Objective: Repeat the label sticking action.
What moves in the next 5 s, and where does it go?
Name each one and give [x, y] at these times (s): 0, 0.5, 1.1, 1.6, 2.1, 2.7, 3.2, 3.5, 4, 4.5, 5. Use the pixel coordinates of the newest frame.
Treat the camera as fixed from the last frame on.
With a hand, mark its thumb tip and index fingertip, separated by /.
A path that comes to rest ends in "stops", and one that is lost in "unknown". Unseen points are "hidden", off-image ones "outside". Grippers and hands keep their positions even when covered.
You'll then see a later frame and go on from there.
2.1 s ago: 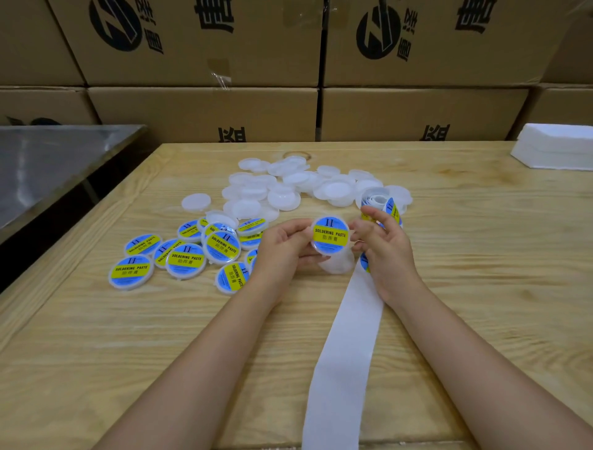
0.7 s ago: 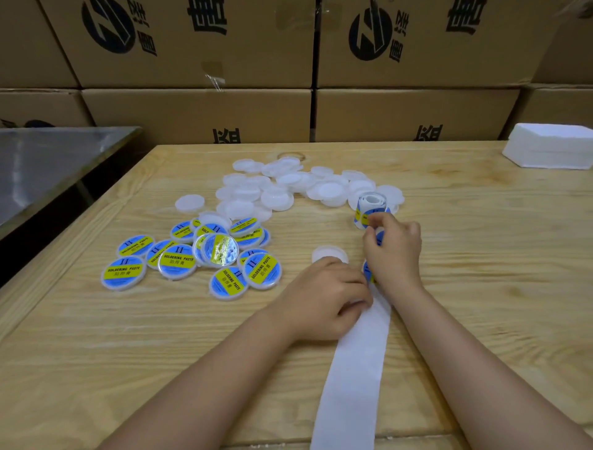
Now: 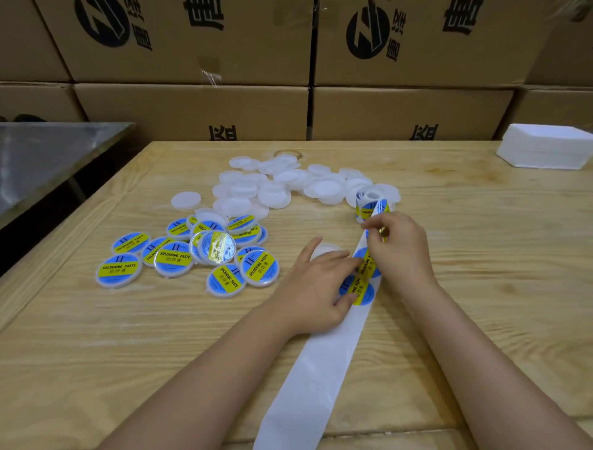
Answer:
white plastic disc: [326, 252] [326, 252] [326, 252] [326, 252] [326, 252] [325, 239] [325, 234] [323, 238] stops
round blue-yellow label: [357, 290] [353, 280] [353, 280] [367, 265] [348, 212] [354, 191] [348, 191] [345, 188] [336, 227] [325, 235] [322, 236]
left hand: [354, 290]/[364, 256] [348, 281]/[350, 234] [350, 281]/[347, 230] [361, 293]/[342, 220] [363, 293]/[369, 256] [317, 236]/[316, 238] [306, 233]/[317, 226] [306, 232]/[318, 234] [301, 229]/[309, 225] [307, 230]/[315, 229] [306, 231]/[313, 228]
right hand: [374, 230]/[361, 226] [348, 281]/[357, 268] [351, 266]/[355, 269] [369, 250]/[370, 255] [362, 212]/[361, 214] [351, 217]/[355, 201] [337, 230]/[347, 204] [339, 227]/[347, 205] [348, 224]/[339, 224] [339, 230]/[331, 233] [332, 230]/[332, 236]

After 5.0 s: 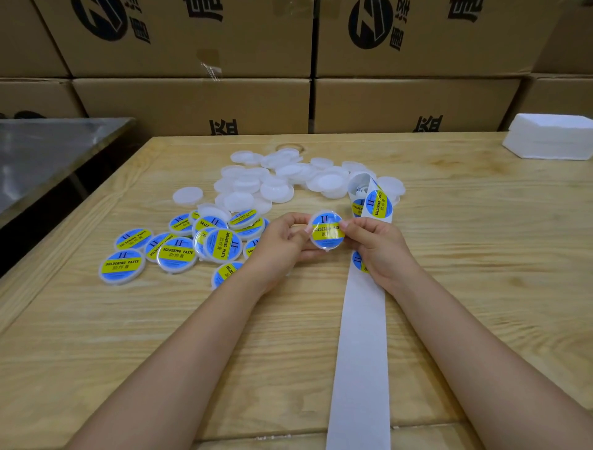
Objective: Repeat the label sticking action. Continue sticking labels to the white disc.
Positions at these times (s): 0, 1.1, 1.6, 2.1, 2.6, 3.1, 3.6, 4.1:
white plastic disc: [325, 230] [334, 235] [326, 231] [320, 234] [242, 200] [227, 233] stops
round blue-yellow label: [326, 230] [334, 235] [326, 231] [320, 234] [242, 200] [227, 233] stops
round blue-yellow label: hidden hidden hidden hidden hidden [370, 258] [370, 258] [352, 263]
left hand: [310, 225]/[317, 222] [318, 227]/[325, 228] [307, 219]/[314, 222] [304, 218]/[314, 220] [211, 194]/[223, 182] [192, 223]/[195, 206] [354, 279]/[362, 271] [337, 266]/[349, 230]
right hand: [336, 224]/[336, 230] [340, 217]/[345, 225] [316, 236]/[333, 222] [334, 224]/[332, 229] [376, 211]/[368, 203] [387, 219]/[377, 211] [382, 220]/[371, 213] [361, 249]/[359, 248]

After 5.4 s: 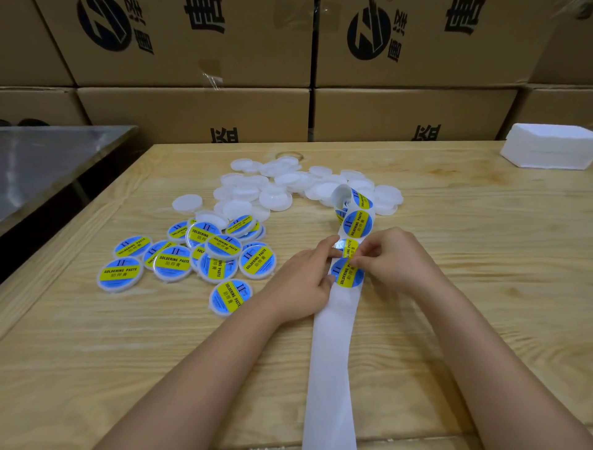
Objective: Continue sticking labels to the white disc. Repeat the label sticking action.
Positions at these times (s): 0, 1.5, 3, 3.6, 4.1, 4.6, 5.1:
label roll with white backing strip: [353, 207] [368, 208] stops
white plastic disc: hidden hidden [317, 236] [327, 232] stops
round blue-yellow label: [347, 272] [346, 194] [337, 196] [351, 196] [337, 227] [331, 231] [327, 233]
left hand: [331, 275]/[338, 235] [290, 209]/[276, 184] [338, 250]/[310, 207] [317, 235]/[317, 235] [317, 232]/[316, 234] [321, 234]/[317, 239] [321, 234]/[318, 239]
right hand: [352, 258]/[354, 263] [355, 224]/[356, 206] [337, 237]/[341, 206] [361, 212]/[363, 204] [351, 220]/[343, 226] [344, 224]/[342, 234] [336, 230]/[341, 233]

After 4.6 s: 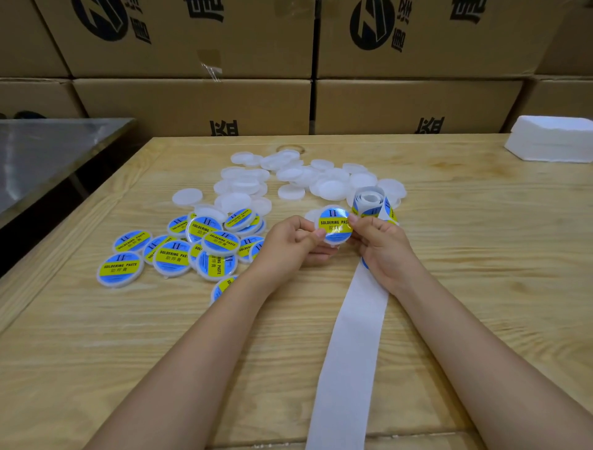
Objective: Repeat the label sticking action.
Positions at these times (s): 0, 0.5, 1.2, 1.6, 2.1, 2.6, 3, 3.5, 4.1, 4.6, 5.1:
label roll with white backing strip: [371, 202] [371, 202] [371, 202] [371, 202] [364, 209] [367, 209] [367, 209] [370, 208] [383, 211] [371, 198] [373, 201]
white plastic disc: [334, 225] [330, 227] [343, 235] [328, 224] [309, 220] [239, 216] [225, 230] stops
round blue-yellow label: [335, 225] [330, 227] [343, 235] [328, 224] [309, 220] [239, 216] [225, 230] stops
round blue-yellow label: hidden hidden hidden hidden hidden hidden hidden [378, 272] [369, 290] [361, 271] [363, 271]
left hand: [324, 228]/[319, 233] [325, 229]/[321, 233] [334, 247]/[333, 241] [315, 230]/[317, 225] [292, 212]/[305, 204] [220, 217]/[222, 197] [267, 214]/[284, 197] [365, 298]/[362, 300] [371, 294]/[380, 254] [372, 282]/[355, 228] [356, 274]/[355, 229]
right hand: [347, 218]/[345, 229] [340, 224]/[345, 227] [334, 219]/[355, 227] [329, 228]/[338, 220] [340, 225]/[356, 191] [367, 214]/[371, 202] [367, 214]/[362, 223] [385, 206]/[366, 214] [384, 207]/[377, 198] [361, 268]/[364, 262] [365, 260]/[364, 255]

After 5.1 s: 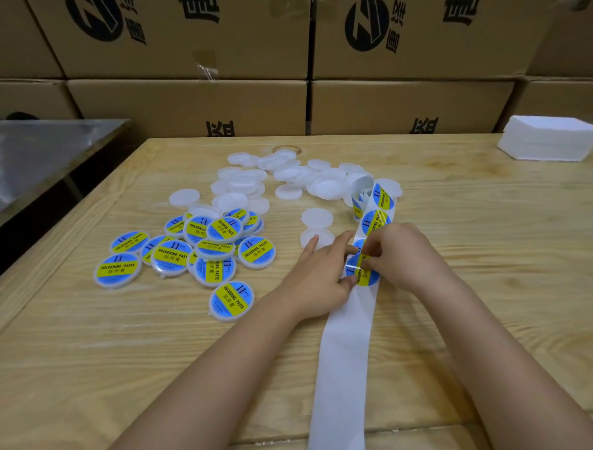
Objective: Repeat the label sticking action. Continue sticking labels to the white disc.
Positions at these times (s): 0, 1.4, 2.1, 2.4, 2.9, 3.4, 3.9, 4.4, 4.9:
white plastic disc: [317, 239] [323, 242] [321, 241] [320, 239] [324, 237] [325, 237] [325, 238] [333, 241] [318, 229]
round blue-yellow label: [361, 269] [349, 213] [340, 195] [341, 191] [324, 235] [325, 236] [324, 237] [333, 241] [317, 229]
left hand: [355, 272]/[353, 228] [316, 246]/[326, 226] [302, 223]/[310, 224] [301, 225]/[311, 228] [305, 222]/[315, 230] [310, 223]/[317, 231] [310, 225]/[318, 234] [319, 229]/[323, 235] [301, 215]/[312, 223]
right hand: [362, 258]/[361, 253] [363, 212]/[362, 213] [334, 228]/[346, 198] [343, 217]/[351, 198] [336, 224]/[333, 229] [334, 225]/[336, 234] [331, 227]/[335, 231] [338, 221]/[341, 223] [312, 239]/[326, 218]

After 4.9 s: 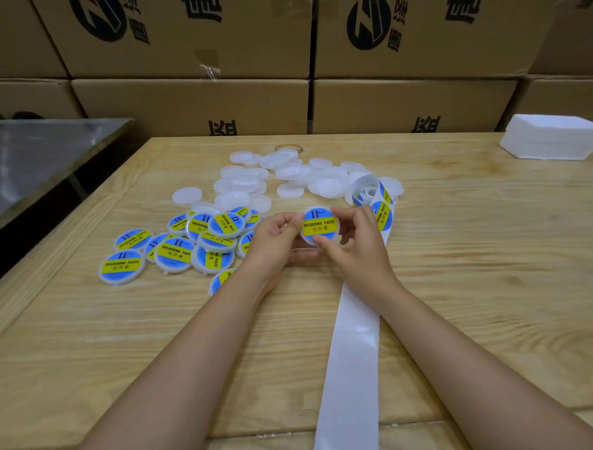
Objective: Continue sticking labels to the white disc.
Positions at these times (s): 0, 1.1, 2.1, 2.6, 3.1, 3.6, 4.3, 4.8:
white plastic disc: [319, 226] [229, 214] [237, 222] stops
round blue-yellow label: [319, 226] [229, 214] [237, 222] stops
white plastic disc: [318, 214] [318, 214] [318, 214] [318, 214] [318, 214] [318, 214] [318, 214] [327, 230]
round blue-yellow label: hidden [366, 242] [355, 243] [358, 242] [360, 241] [360, 254] [344, 207] [320, 200]
left hand: [303, 213]/[313, 221] [209, 212]/[215, 192] [347, 262]/[351, 253] [339, 265]/[350, 224] [340, 270]/[354, 227] [350, 279]/[354, 249] [327, 245]/[322, 212] [320, 246]/[320, 233]
right hand: [314, 237]/[327, 216] [382, 237]/[370, 215] [359, 239]/[367, 226] [357, 241]/[368, 232] [357, 242]/[364, 233] [371, 236]/[366, 240] [357, 213]/[357, 205] [336, 217]/[334, 202]

